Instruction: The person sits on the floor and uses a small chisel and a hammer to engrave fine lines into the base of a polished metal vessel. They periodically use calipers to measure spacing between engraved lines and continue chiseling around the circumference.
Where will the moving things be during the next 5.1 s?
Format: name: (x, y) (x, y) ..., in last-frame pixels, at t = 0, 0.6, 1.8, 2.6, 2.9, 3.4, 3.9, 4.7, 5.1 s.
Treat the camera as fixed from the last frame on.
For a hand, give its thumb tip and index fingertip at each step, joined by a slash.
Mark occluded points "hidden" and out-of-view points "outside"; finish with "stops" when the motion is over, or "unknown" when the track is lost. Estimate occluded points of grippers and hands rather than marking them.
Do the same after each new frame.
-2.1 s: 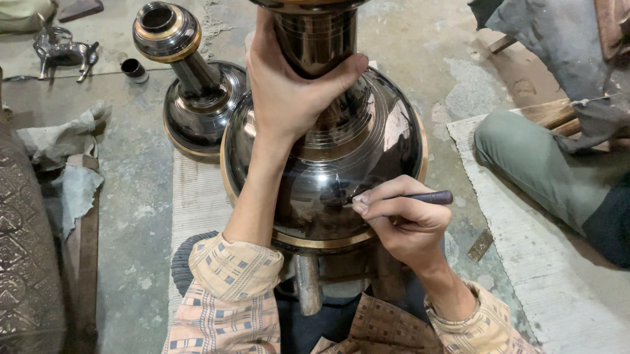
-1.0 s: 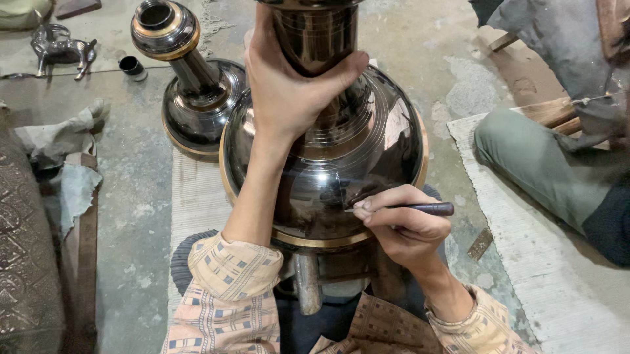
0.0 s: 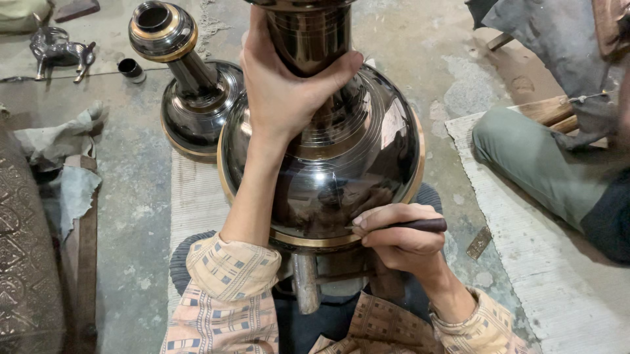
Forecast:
large black and gold metal vessel: (321, 131) (318, 125) (318, 125) (317, 117) stops
small dark-handled engraving chisel: (402, 226) (457, 246) hidden (417, 297) stops
dark metal divider calipers: hidden (263, 318) hidden (404, 170) (402, 168) (399, 166) (395, 169) (318, 173) (314, 175)
left hand: (359, 63)/(312, 10) (206, 244)/(201, 240) (351, 293)/(350, 288) (357, 212)/(348, 176) (356, 210)/(343, 172) (355, 209)/(343, 172) (357, 210)/(343, 174) (356, 209)/(334, 171) (356, 210)/(336, 175)
right hand: (363, 229)/(367, 238) (434, 238)/(434, 223) (375, 322)/(361, 302) (388, 192)/(367, 133) (385, 189)/(360, 133) (379, 182)/(353, 133) (376, 183)/(344, 135) (300, 147)/(304, 136) (293, 151)/(296, 133)

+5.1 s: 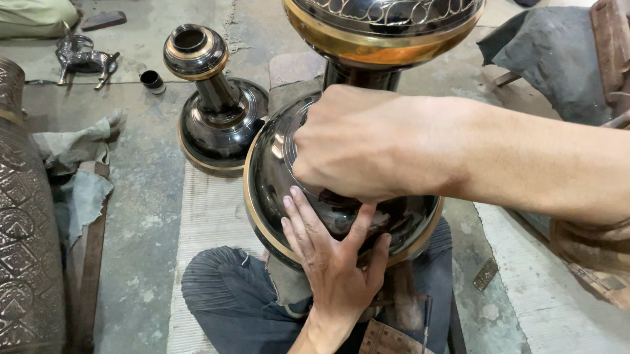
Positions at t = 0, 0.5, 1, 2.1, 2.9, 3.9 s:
dark metal divider calipers: (337, 197) (336, 197) hidden hidden hidden (465, 187)
left hand: (386, 238)/(370, 203) (385, 237)/(368, 201) (353, 255)/(355, 241) (372, 246)/(362, 207) (371, 245)/(362, 202) (372, 247)/(349, 196)
right hand: (340, 182)/(344, 163) (341, 190)/(343, 163) (368, 223)/(411, 202) (401, 184)/(407, 178) (395, 182)/(407, 175) (487, 226)/(443, 177)

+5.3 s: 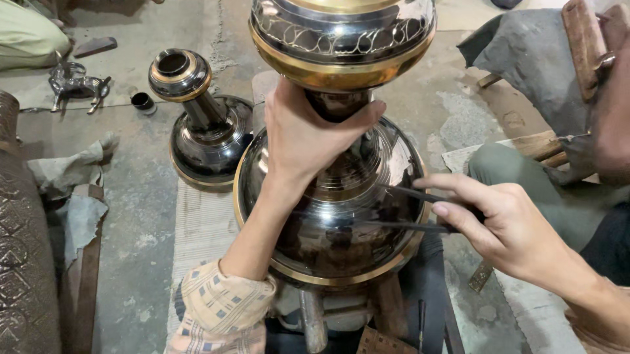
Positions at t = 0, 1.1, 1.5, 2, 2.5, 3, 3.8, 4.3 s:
large black and gold metal vessel: (337, 162) (333, 150) (333, 150) (331, 150) (327, 144) stops
dark metal divider calipers: (428, 212) (402, 197) (401, 196) (388, 201) (329, 208) (316, 200) (315, 192) (314, 187)
left hand: (381, 107)/(335, 61) (375, 247)/(365, 208) (376, 246)/(366, 207) (375, 245)/(363, 206) (339, 255)/(283, 240) (338, 257)/(267, 235) (338, 258)/(268, 234) (355, 250)/(326, 205)
right hand: (438, 211)/(423, 187) (406, 224)/(379, 173) (404, 224)/(376, 174) (401, 217)/(361, 180) (341, 188)/(334, 190) (338, 176)/(332, 170) (352, 177)/(335, 163) (343, 183)/(282, 166)

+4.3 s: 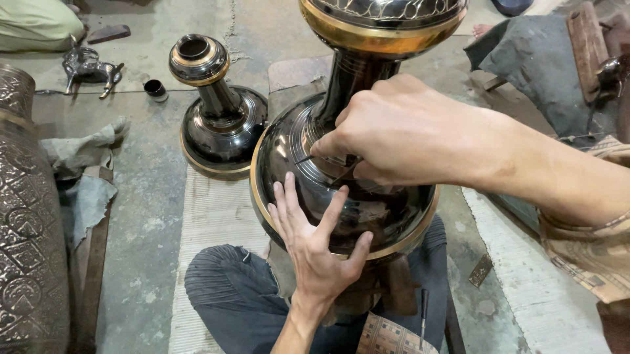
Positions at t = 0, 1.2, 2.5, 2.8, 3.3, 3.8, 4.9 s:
large black and gold metal vessel: (350, 128) (352, 125) (357, 134) (360, 137) (360, 143) (361, 142) (355, 135)
dark metal divider calipers: (340, 167) (325, 158) (302, 149) (304, 149) (298, 146) (297, 145) (311, 138)
left hand: (370, 235)/(344, 189) (377, 228)/(338, 178) (378, 228)/(338, 179) (362, 221)/(326, 174) (353, 210)/(304, 158) (354, 208)/(304, 157) (351, 205)/(297, 153)
right hand: (369, 164)/(310, 146) (352, 149)/(332, 143) (333, 143)/(323, 132) (322, 141)/(293, 130) (316, 127)/(279, 113) (310, 126)/(281, 116) (304, 119)/(305, 94)

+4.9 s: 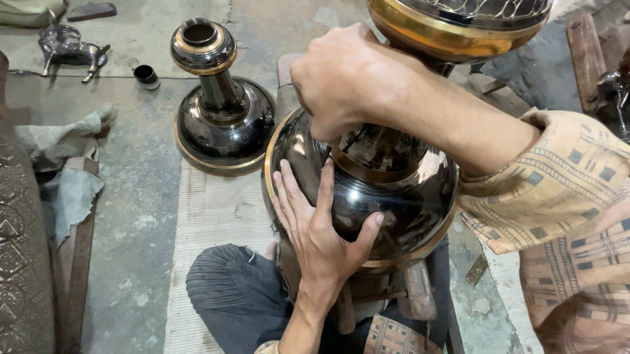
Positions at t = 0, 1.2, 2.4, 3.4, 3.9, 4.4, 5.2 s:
dark metal divider calipers: (340, 144) (332, 148) (456, 211) (457, 261) (453, 257) (471, 256) (386, 144)
left hand: (380, 215)/(325, 159) (380, 216)/(328, 160) (427, 122)/(412, 72) (438, 111)/(424, 61) (435, 121)/(391, 40) (425, 242)/(438, 225) (373, 181)/(374, 165)
right hand: (334, 123)/(335, 97) (332, 135)/(332, 105) (439, 219)/(449, 224) (438, 283)/(456, 266) (459, 278)/(465, 233) (505, 279)/(451, 247) (410, 190)/(411, 172)

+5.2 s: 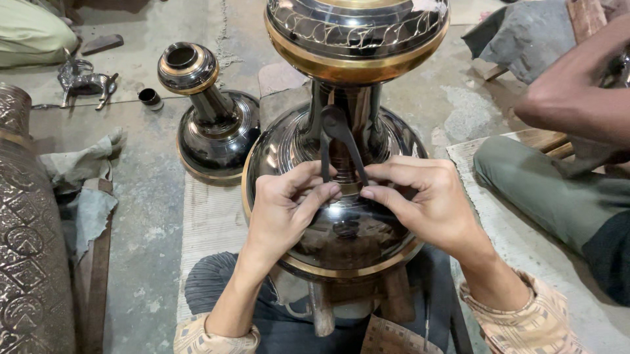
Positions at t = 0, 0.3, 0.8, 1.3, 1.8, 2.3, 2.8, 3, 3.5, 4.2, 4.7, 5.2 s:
dark metal divider calipers: (341, 148) (339, 147) (351, 149) (355, 152) (367, 142) (382, 137) (382, 136) (385, 136) (386, 136) (378, 135) (340, 166) (314, 159)
left hand: (332, 185)/(332, 169) (332, 185)/(334, 165) (337, 188)/(338, 168) (340, 186)/(342, 166) (371, 181)/(371, 169) (381, 177)/(377, 158) (381, 178)/(378, 159) (383, 177)/(380, 159) (385, 176)/(382, 156) (381, 176)/(377, 156) (349, 195)/(350, 188) (330, 191)/(330, 185)
right hand: (368, 191)/(369, 172) (368, 189)/(369, 170) (373, 194)/(373, 173) (374, 192)/(375, 173) (404, 173)/(402, 156) (410, 170)/(411, 154) (409, 170)/(409, 155) (408, 169)/(409, 153) (406, 164)/(404, 149) (400, 162)/(402, 145) (347, 141)/(341, 45) (310, 121)/(340, 80)

